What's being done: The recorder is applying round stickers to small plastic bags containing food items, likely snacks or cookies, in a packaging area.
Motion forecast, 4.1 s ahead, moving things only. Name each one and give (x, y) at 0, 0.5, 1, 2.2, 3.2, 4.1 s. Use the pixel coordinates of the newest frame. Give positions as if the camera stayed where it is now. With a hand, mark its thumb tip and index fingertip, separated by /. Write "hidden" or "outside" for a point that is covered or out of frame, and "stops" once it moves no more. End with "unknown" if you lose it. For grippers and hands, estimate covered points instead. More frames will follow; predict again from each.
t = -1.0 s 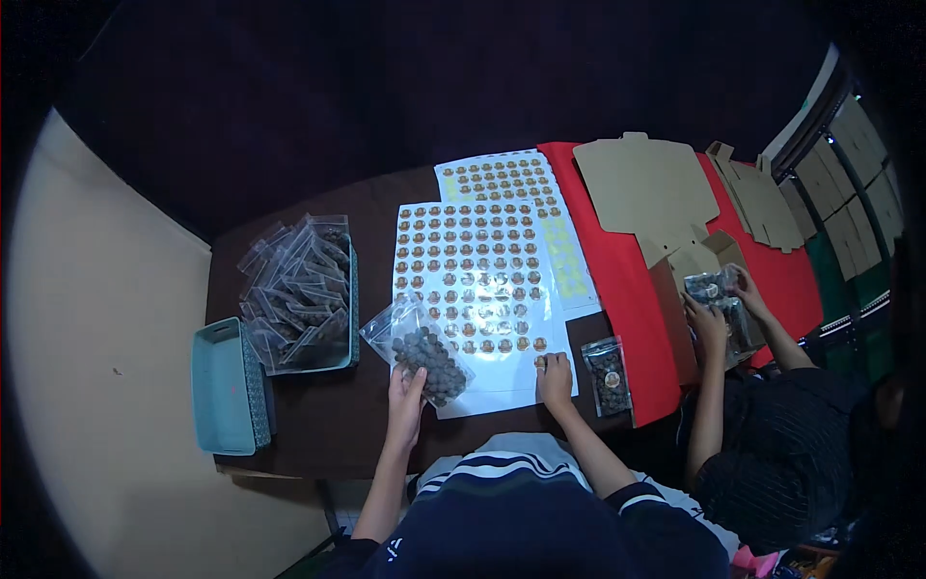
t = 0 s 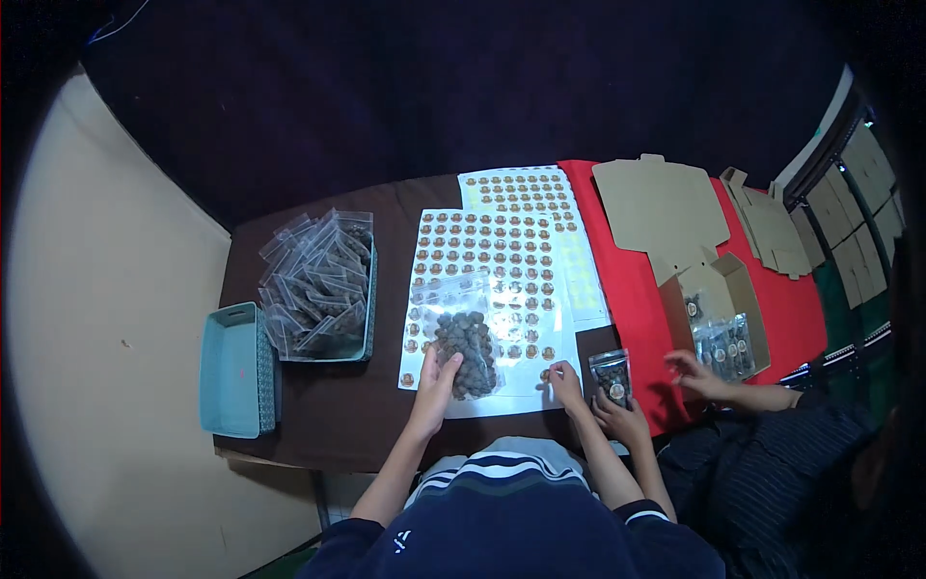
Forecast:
clear zip bag of dark snacks: (462, 339) (491, 349) (490, 351) (488, 352) (484, 350) (495, 357)
round orange sticker: (546, 375) (503, 365) (495, 362) (498, 358) (489, 359) (498, 370)
left hand: (454, 358)/(451, 341) (493, 376)/(480, 342) (494, 377)/(480, 343) (479, 360)/(477, 343) (479, 360)/(475, 342) (489, 371)/(488, 350)
right hand: (547, 369)/(547, 369) (517, 359)/(515, 347) (508, 361)/(513, 348) (512, 356)/(519, 347) (500, 357)/(512, 342) (507, 369)/(505, 362)

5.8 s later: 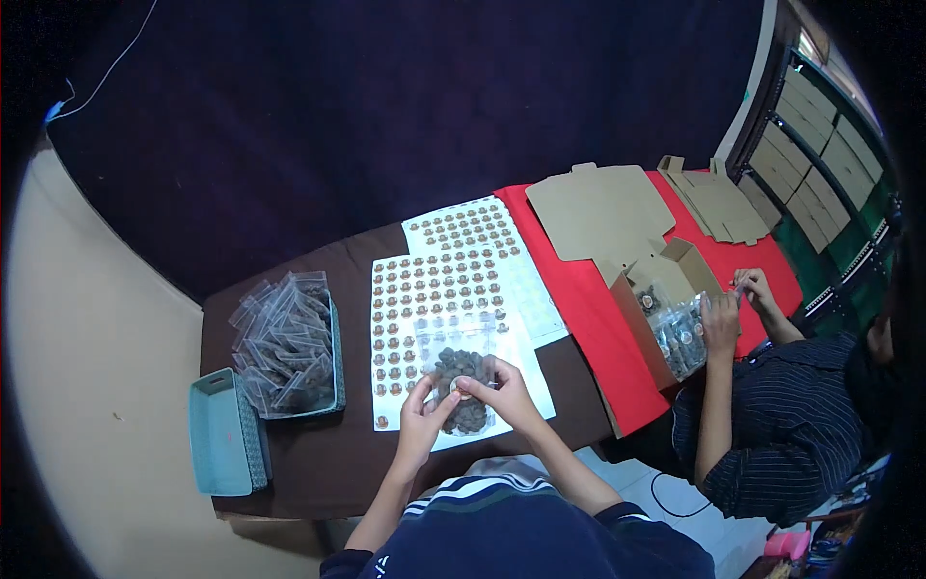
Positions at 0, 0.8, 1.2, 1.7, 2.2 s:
clear zip bag of dark snacks: (459, 376) (434, 408) (412, 425) (394, 421) (430, 400)
left hand: (457, 397)/(446, 372) (423, 387)/(423, 382) (405, 395)/(405, 394) (373, 385)/(374, 387) (412, 379)/(404, 367)
right hand: (462, 383)/(469, 378) (449, 395)/(457, 381) (419, 404)/(426, 400) (414, 411)/(421, 408) (456, 399)/(462, 400)

